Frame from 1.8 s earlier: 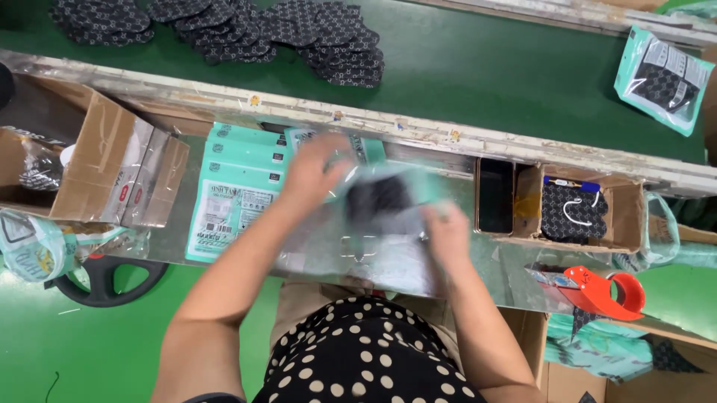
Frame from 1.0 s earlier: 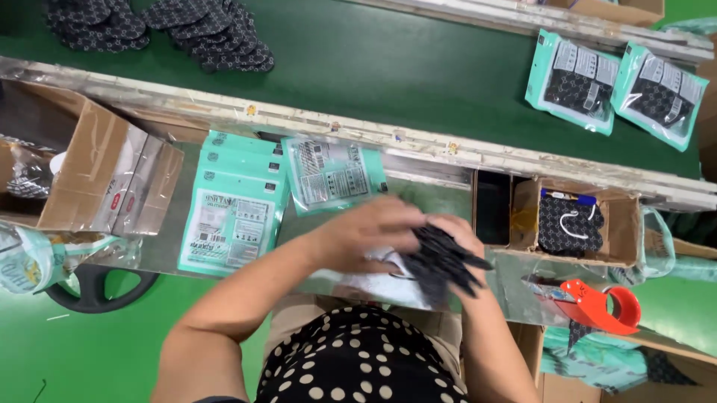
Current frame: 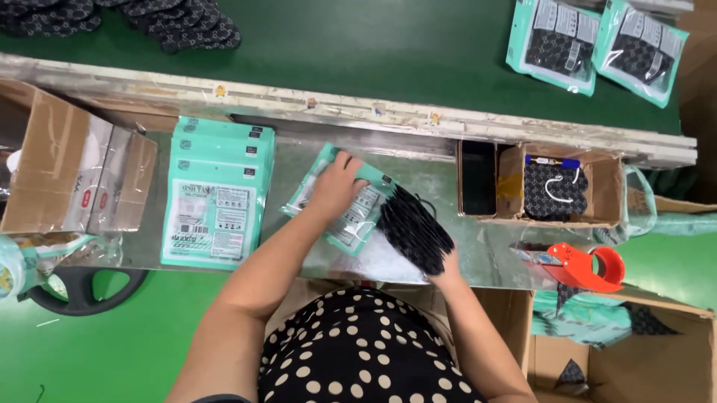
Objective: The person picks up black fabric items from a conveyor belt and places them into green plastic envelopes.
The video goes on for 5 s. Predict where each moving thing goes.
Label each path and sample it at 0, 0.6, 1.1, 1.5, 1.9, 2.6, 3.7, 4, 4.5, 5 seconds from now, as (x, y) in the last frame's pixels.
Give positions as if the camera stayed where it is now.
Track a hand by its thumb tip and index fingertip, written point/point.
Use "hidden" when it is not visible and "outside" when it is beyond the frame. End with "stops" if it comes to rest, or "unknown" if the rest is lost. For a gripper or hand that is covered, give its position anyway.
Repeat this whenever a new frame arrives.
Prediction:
green plastic envelope: (339, 199) (365, 192) (345, 226) (354, 243) (390, 225) (361, 229) (571, 86) stops
green plastic envelope: (213, 215) (213, 215) (213, 215) (213, 215) (213, 215) (213, 215) (213, 215) (213, 215) (211, 232) (220, 229)
stack of black patterned masks: (416, 229) (439, 213) (398, 233) (365, 256) (377, 231) (349, 229) (567, 94) stops
stack of black patterned masks: (185, 22) (185, 22) (185, 22) (185, 22) (185, 22) (185, 22) (362, 231) (367, 234) (373, 237) (384, 232)
left hand: (368, 182)/(359, 170) (361, 226)/(373, 220) (381, 209)/(375, 202) (384, 228)/(384, 226) (352, 201)/(350, 198) (358, 199)/(355, 193) (356, 254)/(354, 189) (348, 221)/(348, 179) (235, 187)/(218, 172) (245, 192)/(234, 189)
right hand: (416, 243)/(415, 228) (422, 227)/(425, 213) (385, 254)/(386, 239) (369, 263)/(364, 246) (374, 244)/(376, 227) (389, 224)/(392, 223) (382, 244)/(388, 205) (379, 247)/(387, 216) (389, 242)/(391, 219) (395, 242)/(396, 224)

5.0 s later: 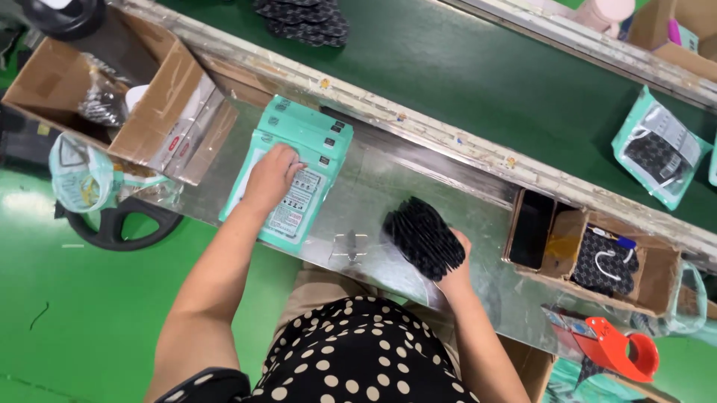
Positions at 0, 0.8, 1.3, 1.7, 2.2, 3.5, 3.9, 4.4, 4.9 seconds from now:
green plastic envelope: (278, 193) (369, 220) (378, 225) (385, 247) (386, 244) (645, 114) stops
green plastic envelope: hidden (275, 178) (275, 178) (275, 178) (275, 178) (275, 178) (275, 178) (275, 180) (321, 172)
stack of black patterned masks: (426, 237) (415, 233) (378, 229) (381, 248) (380, 245) (651, 123) stops
stack of black patterned masks: (303, 21) (303, 21) (303, 21) (303, 21) (303, 21) (463, 214) (422, 216) (426, 225) (424, 215)
left hand: (303, 167)/(294, 161) (395, 206)/(391, 202) (392, 203)/(390, 200) (408, 226)/(403, 220) (400, 219)/(399, 214) (416, 219)/(451, 203) (393, 246)/(407, 176) (315, 154)/(312, 142) (354, 185)/(353, 173)
right hand: (426, 253)/(432, 235) (395, 254)/(395, 243) (407, 246)/(404, 234) (410, 233)/(410, 229) (409, 232)/(414, 228) (450, 214)/(465, 190) (401, 233)/(402, 213) (420, 242)/(420, 229) (410, 248)/(403, 241)

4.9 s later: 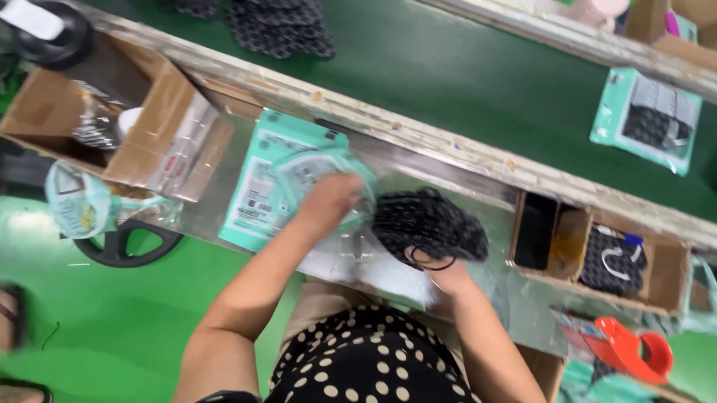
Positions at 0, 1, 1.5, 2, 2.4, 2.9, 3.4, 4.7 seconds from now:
green plastic envelope: (323, 185) (372, 243) (385, 250) (382, 248) (381, 239) (383, 245) (686, 175) (686, 175)
stack of black patterned masks: (428, 225) (380, 254) (385, 252) (378, 251) (374, 238) (375, 246) (695, 188) (695, 188)
stack of black patterned masks: (280, 28) (280, 28) (280, 28) (280, 28) (280, 28) (280, 28) (280, 28) (447, 217)
left hand: (356, 197)/(354, 185) (410, 216)/(409, 217) (412, 229)/(406, 225) (403, 229)/(395, 219) (392, 214)/(383, 207) (399, 218)/(391, 215) (357, 159)/(355, 144) (396, 200)/(396, 194)
right hand: (414, 258)/(408, 251) (392, 257)/(386, 243) (414, 239)/(416, 224) (413, 239)/(418, 236) (420, 239)/(422, 238) (416, 239)/(423, 240) (443, 225)/(445, 216) (431, 234)/(438, 223)

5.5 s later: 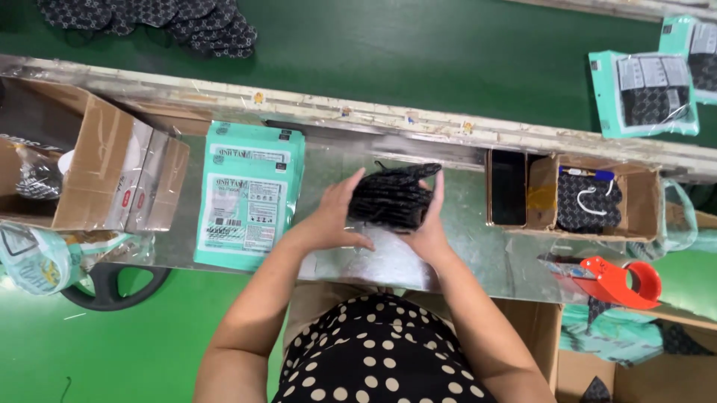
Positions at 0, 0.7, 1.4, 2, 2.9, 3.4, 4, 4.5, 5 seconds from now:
green plastic envelope: (243, 215) (243, 215) (266, 192) (340, 216) (361, 252) (354, 242) (504, 109) (682, 58) (682, 58)
stack of black patterned masks: (392, 197) (386, 237) (393, 213) (390, 214) (354, 259) (346, 245) (520, 104) (683, 66) (683, 66)
left hand: (371, 246)/(362, 171) (326, 197)/(336, 186) (299, 197)/(293, 194) (351, 195)/(350, 192) (372, 233)/(372, 223) (353, 209)/(347, 206) (316, 184)/(307, 166) (397, 210)/(397, 205) (358, 162)/(354, 149)
right hand: (383, 229)/(439, 177) (390, 232)/(389, 198) (387, 238)/(384, 224) (375, 237)/(372, 221) (378, 232)/(376, 224) (381, 235)/(387, 233) (468, 182)/(460, 178) (392, 218)/(392, 205) (383, 212)/(383, 196)

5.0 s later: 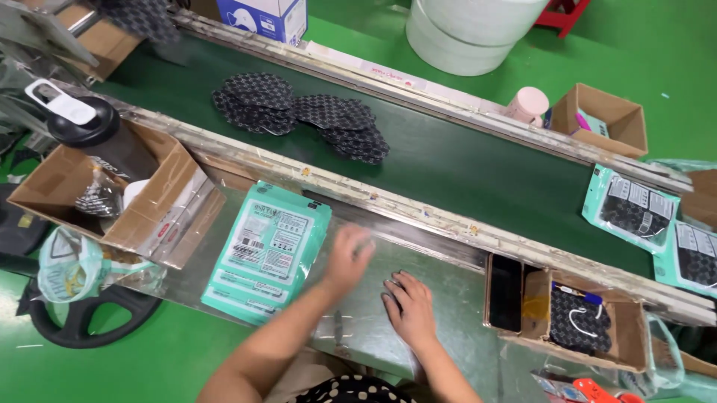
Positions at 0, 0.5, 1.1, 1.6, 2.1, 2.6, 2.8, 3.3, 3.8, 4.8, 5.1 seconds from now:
green plastic envelope: (271, 241) (271, 241) (271, 241) (271, 241) (271, 241) (269, 249) (308, 262) (337, 289) (342, 318) (344, 331) (340, 335)
stack of black patterned masks: (345, 127) (360, 132) (383, 151) (376, 290) (375, 316) (390, 298) (391, 297) (398, 302) (346, 322) (335, 338) (326, 341)
left hand: (371, 248)/(370, 236) (332, 128)/(334, 119) (375, 164)/(386, 149) (357, 317)/(361, 257) (324, 265)/(332, 260) (291, 228)/(284, 223) (334, 285)/(343, 276) (365, 283)/(358, 250) (379, 300)/(382, 303) (367, 319)/(363, 302) (363, 312)/(354, 303)
right hand: (385, 298)/(387, 284) (387, 298)/(389, 286) (394, 289)/(403, 269) (371, 321)/(392, 277) (393, 316)/(381, 303) (384, 334)/(385, 310) (382, 325)/(380, 310) (379, 318)/(383, 302) (353, 337)/(352, 328) (376, 324)/(383, 319) (381, 327)/(392, 325)

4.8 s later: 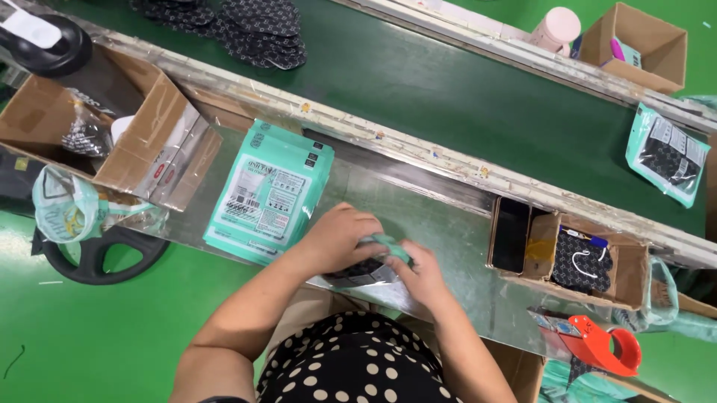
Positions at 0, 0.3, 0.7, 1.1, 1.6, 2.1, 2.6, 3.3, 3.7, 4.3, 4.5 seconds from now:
green plastic envelope: (364, 263) (360, 267) (469, 178) (504, 156) stops
stack of black patterned masks: (358, 269) (347, 273) (470, 169) (520, 151) stops
stack of black patterned masks: (261, 32) (261, 32) (261, 32) (261, 32) (261, 32) (261, 32) (346, 56) (396, 168) (383, 200) (389, 219) (394, 228)
left hand: (381, 255)/(378, 238) (378, 247)/(369, 239) (363, 210)/(363, 188) (384, 235)/(384, 226) (381, 229)/(382, 221) (365, 217)/(367, 208) (358, 93)/(362, 53) (381, 194)/(406, 183) (375, 229)/(398, 226) (361, 236)/(387, 230) (364, 228)/(371, 191)
right hand: (387, 260)/(393, 256) (392, 263)/(402, 262) (470, 216)/(462, 210) (421, 229)/(427, 227) (420, 225)/(424, 223) (419, 224)/(426, 213) (407, 228)/(409, 222) (416, 224)/(442, 200) (408, 225)/(447, 198) (403, 234)/(432, 204) (395, 245)/(409, 217)

